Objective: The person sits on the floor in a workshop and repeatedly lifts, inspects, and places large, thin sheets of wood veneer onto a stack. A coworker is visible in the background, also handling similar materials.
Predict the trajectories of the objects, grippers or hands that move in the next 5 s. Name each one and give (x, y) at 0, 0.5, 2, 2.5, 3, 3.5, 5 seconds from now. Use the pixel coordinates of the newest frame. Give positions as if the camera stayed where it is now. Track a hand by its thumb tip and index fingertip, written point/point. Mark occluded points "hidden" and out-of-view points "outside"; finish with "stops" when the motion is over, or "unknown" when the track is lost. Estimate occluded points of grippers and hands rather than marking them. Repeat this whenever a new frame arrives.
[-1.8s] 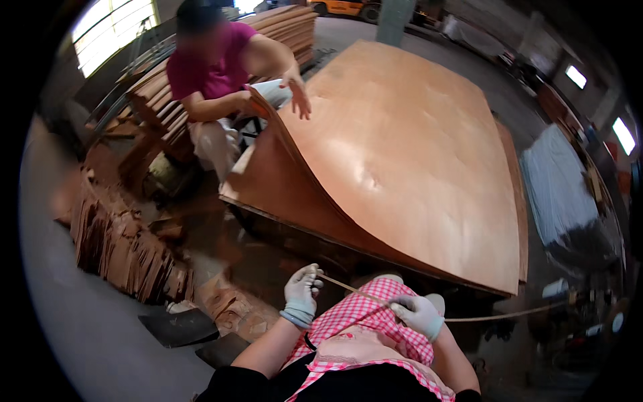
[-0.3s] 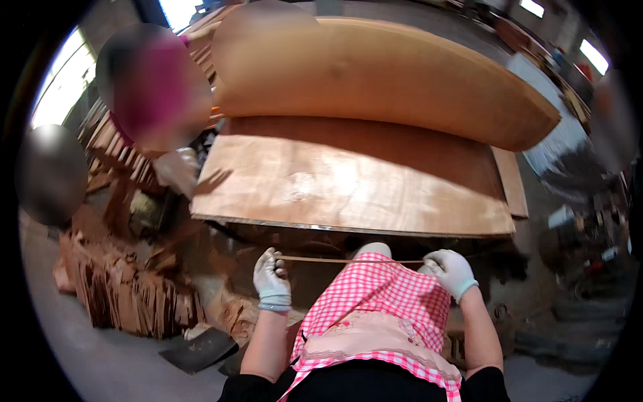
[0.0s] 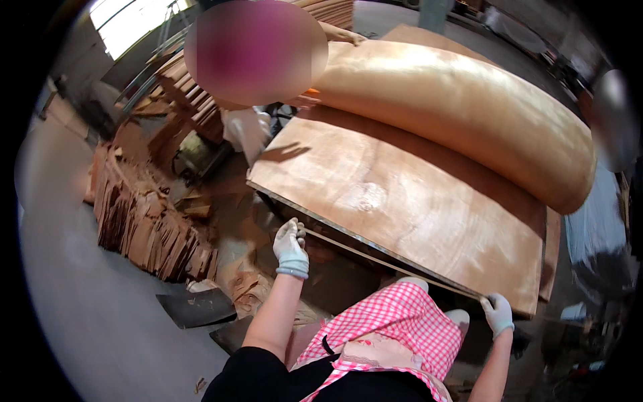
narrow brown veneer tape: (387, 264) (363, 242) (353, 241) (370, 251) (418, 272) (451, 284) (472, 293)
left hand: (292, 220)/(293, 219) (262, 184)/(258, 183) (248, 180)/(244, 180) (242, 179)/(227, 173) (332, 200)/(321, 180) (429, 271)/(431, 237) (421, 267)/(426, 234)
right hand: (483, 301)/(486, 301) (489, 291)/(488, 294) (460, 286)/(461, 293) (460, 288)/(469, 295) (451, 284)/(459, 289) (468, 291)/(467, 290) (526, 316)/(526, 319)

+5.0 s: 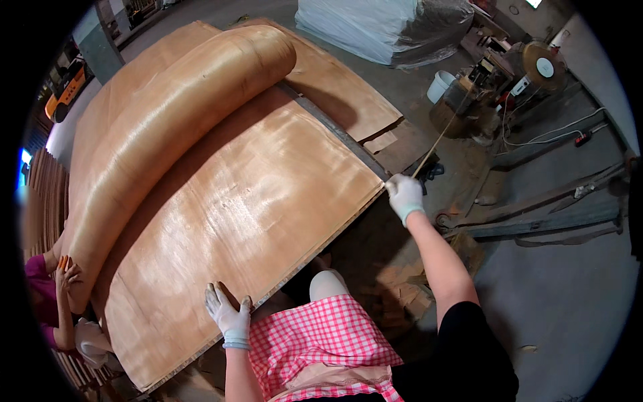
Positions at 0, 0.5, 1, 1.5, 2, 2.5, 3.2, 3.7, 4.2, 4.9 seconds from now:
narrow brown veneer tape: (301, 258) (306, 254) (414, 176) (386, 196) (390, 223) (322, 302) (303, 321) (297, 315) (286, 306) (291, 295)
left hand: (246, 301)/(213, 283) (247, 299)/(214, 282) (249, 297)/(218, 281) (252, 295)/(220, 279) (310, 286)/(289, 263) (286, 337)/(264, 328) (170, 366)/(161, 364) (156, 374)/(150, 373) (149, 369)/(145, 371) (232, 339)/(225, 332)
right hand: (385, 184)/(391, 182) (388, 191)/(388, 182) (359, 213)/(361, 216) (341, 232)/(345, 228) (348, 254)/(348, 255) (279, 333)/(283, 328) (259, 331)/(263, 331) (259, 324)/(264, 324) (251, 326)/(248, 319) (215, 337)/(213, 322)

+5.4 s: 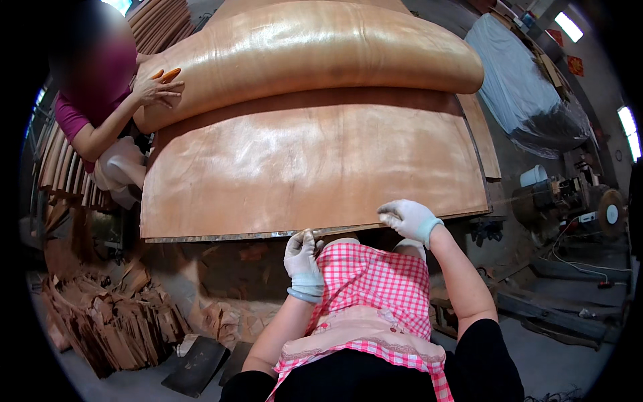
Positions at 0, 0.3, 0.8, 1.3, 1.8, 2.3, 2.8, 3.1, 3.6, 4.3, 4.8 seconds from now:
narrow brown veneer tape: (352, 227) (352, 227) (350, 228) (342, 230) (340, 230) (341, 230) (345, 236) (346, 237) (377, 233) (369, 235) (364, 235)
left hand: (307, 233)/(305, 232) (309, 229)/(306, 229) (302, 228)/(300, 227) (286, 238)/(286, 232) (274, 234)/(281, 228) (278, 237)/(286, 233) (281, 243)/(284, 239) (284, 242)/(286, 240) (311, 256)/(320, 256) (327, 224)/(327, 221) (307, 226)/(301, 219)
right hand: (384, 218)/(383, 214) (385, 226)/(388, 225) (385, 224)/(385, 224) (385, 224)/(384, 221) (388, 224)/(387, 222) (390, 228)/(387, 224) (395, 231)/(395, 230) (395, 231)/(397, 233) (396, 234)/(397, 236) (411, 242)/(409, 245) (413, 239)/(412, 245)

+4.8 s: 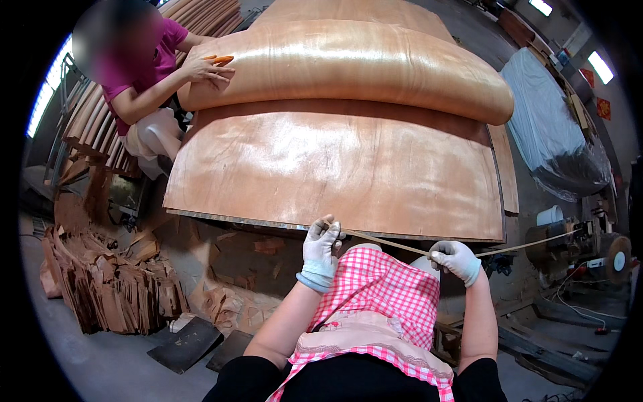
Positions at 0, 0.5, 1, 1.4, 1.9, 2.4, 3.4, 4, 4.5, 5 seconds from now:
narrow brown veneer tape: (387, 242) (390, 243) (389, 243) (377, 235) (374, 234) (389, 231) (389, 244) (385, 241) (333, 228) (297, 222)
left hand: (335, 225)/(329, 217) (326, 227)/(333, 220) (326, 225)/(327, 220) (319, 224)/(319, 222) (319, 227)/(316, 227) (367, 254)/(373, 264) (334, 223)/(332, 222) (324, 222)/(322, 223) (249, 211)/(247, 214) (177, 203)/(175, 206)
right hand: (432, 254)/(430, 259) (431, 256)/(429, 261) (432, 255)/(429, 260) (433, 248)/(430, 248) (430, 248)/(429, 242) (421, 245)/(421, 247) (429, 256)/(426, 259) (428, 253)/(425, 257) (430, 235)/(430, 232) (455, 233)/(458, 232)

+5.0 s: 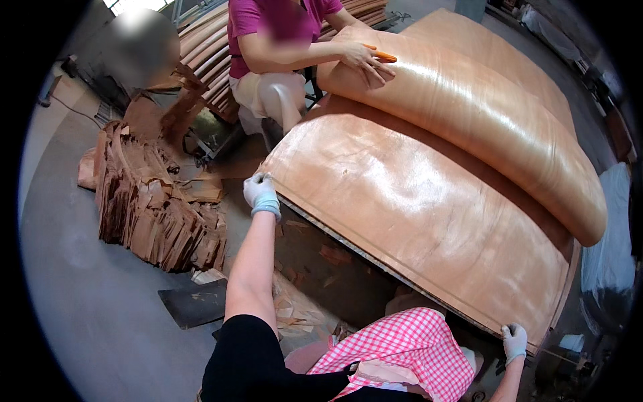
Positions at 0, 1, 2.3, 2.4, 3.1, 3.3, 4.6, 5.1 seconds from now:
narrow brown veneer tape: (387, 259) (392, 269) (488, 325) (493, 328) (555, 365) (526, 353) (380, 257) (376, 262)
left hand: (267, 175)/(263, 176) (256, 172)/(233, 170) (453, 298)/(463, 263) (452, 297)/(463, 263) (456, 296)/(466, 268) (471, 339)/(479, 324) (262, 173)/(255, 174) (262, 174)/(254, 173)
right hand: (505, 329)/(507, 330) (488, 324)/(494, 327) (518, 341)/(516, 337) (525, 346)/(525, 342) (531, 347)/(529, 349) (496, 342)/(496, 339) (504, 335)/(505, 336) (492, 331)/(497, 332)

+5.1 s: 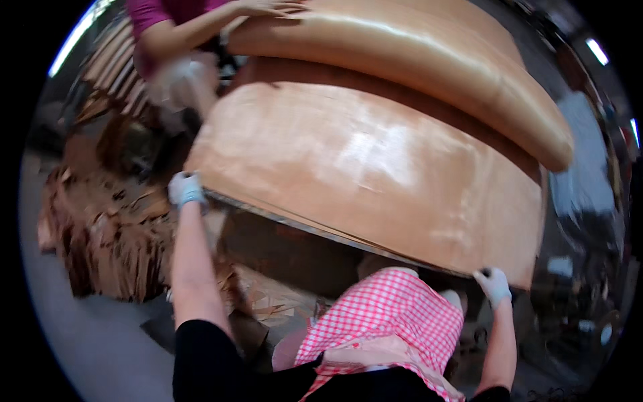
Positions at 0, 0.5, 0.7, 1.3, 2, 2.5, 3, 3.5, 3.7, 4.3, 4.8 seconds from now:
narrow brown veneer tape: (332, 232) (381, 246) (423, 256) (469, 268) (533, 287) (520, 283) (500, 321) (379, 251) (336, 232) (316, 221) (344, 229)
left hand: (196, 172)/(189, 173) (217, 155)/(188, 156) (393, 226)/(386, 196) unknown
right hand: (476, 275)/(482, 275) (465, 270)/(471, 273) (462, 267)/(468, 267) (517, 282)/(517, 280) (503, 278)/(502, 279) (456, 281)/(451, 277) (446, 304)/(445, 278) (454, 274)/(454, 271) (468, 269)/(469, 269) (454, 264)/(458, 264) (454, 264)/(462, 269)

